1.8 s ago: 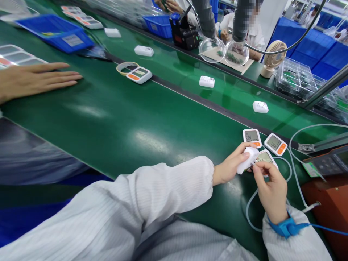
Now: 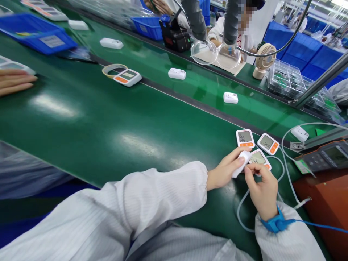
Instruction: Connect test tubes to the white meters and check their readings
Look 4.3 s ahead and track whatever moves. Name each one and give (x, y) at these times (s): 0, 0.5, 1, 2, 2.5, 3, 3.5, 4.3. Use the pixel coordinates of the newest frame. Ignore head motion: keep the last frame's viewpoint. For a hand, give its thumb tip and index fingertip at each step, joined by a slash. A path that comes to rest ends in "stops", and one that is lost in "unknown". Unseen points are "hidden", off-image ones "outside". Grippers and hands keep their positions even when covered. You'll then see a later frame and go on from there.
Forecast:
white meter with orange buttons: (242, 162) (243, 163) (241, 156) (248, 158) stops
long translucent tube: (239, 211) (238, 211) (245, 205) (246, 201) stops
left hand: (246, 158)/(252, 152) (246, 160)/(252, 153) (247, 157)/(243, 139) (248, 169)/(252, 144) stops
right hand: (248, 168)/(245, 171) (246, 169)/(244, 175) (249, 169)/(251, 161) (252, 165)/(258, 151) stops

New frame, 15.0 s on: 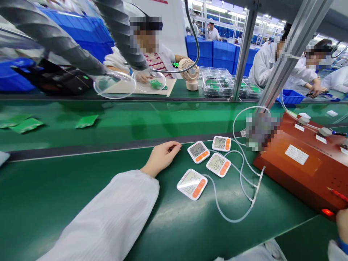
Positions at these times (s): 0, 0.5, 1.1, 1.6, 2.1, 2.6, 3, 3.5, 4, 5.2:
white meter with orange buttons: (192, 184) (192, 184) (185, 192) (194, 171) (186, 168) (172, 152) (175, 152) (171, 151) stops
white meter with orange buttons: (219, 165) (219, 165) (219, 165) (219, 165) (219, 165) (219, 165) (212, 169) (196, 173) (182, 162) (156, 153)
long translucent tube: (224, 217) (224, 217) (224, 217) (224, 217) (220, 214) (205, 226) stops
left hand: (181, 146)/(182, 148) (181, 150)/(181, 151) (182, 160)/(185, 163) (194, 172)/(200, 166) (187, 169)/(191, 167) (182, 155)/(179, 150) (180, 155)/(168, 146) (190, 170)/(194, 161) (182, 169)/(188, 164) (158, 153)/(154, 155)

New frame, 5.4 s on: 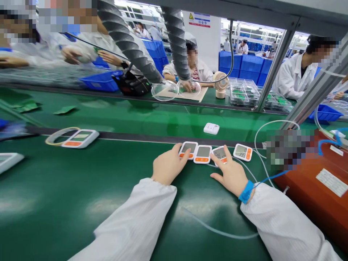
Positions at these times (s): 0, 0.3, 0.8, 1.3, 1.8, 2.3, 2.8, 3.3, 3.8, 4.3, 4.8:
white meter with orange buttons: (220, 155) (219, 155) (223, 153) (207, 165) (197, 150) (171, 146) (174, 148) stops
white meter with orange buttons: (243, 152) (243, 152) (243, 152) (243, 152) (243, 152) (240, 151) (238, 152) (207, 164) (200, 158) (150, 141) (159, 144)
bunch of translucent tubes: (250, 172) (250, 172) (250, 172) (223, 163) (218, 168) (234, 176) (234, 176) (236, 183) (222, 169) (216, 171) (215, 182)
left hand: (190, 151)/(184, 147) (205, 162)/(208, 154) (208, 160)/(210, 158) (210, 162)/(212, 163) (202, 157)/(201, 148) (168, 143)/(170, 143) (179, 144)/(177, 140) (209, 164)/(211, 167) (204, 168)/(208, 155) (150, 139)/(154, 139) (181, 148)/(175, 137)
right hand: (213, 175)/(212, 155) (216, 173)/(212, 158) (217, 167)/(215, 159) (221, 164)/(214, 161) (217, 170)/(216, 165) (239, 161)/(237, 145) (235, 159)/(241, 145) (221, 163)/(213, 165) (225, 165)/(224, 164) (214, 179)/(214, 168) (217, 186)/(213, 180)

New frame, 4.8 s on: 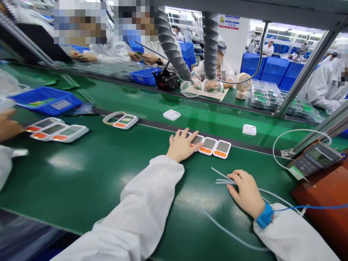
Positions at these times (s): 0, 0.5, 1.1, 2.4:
white meter with orange buttons: (222, 149) (222, 149) (222, 149) (251, 140)
white meter with orange buttons: (196, 141) (193, 143) (216, 115) (204, 114)
white meter with orange buttons: (185, 136) hidden hidden (195, 110)
left hand: (201, 143)/(197, 132) (196, 149)/(192, 137) (218, 122)/(214, 111) (251, 150)/(251, 135)

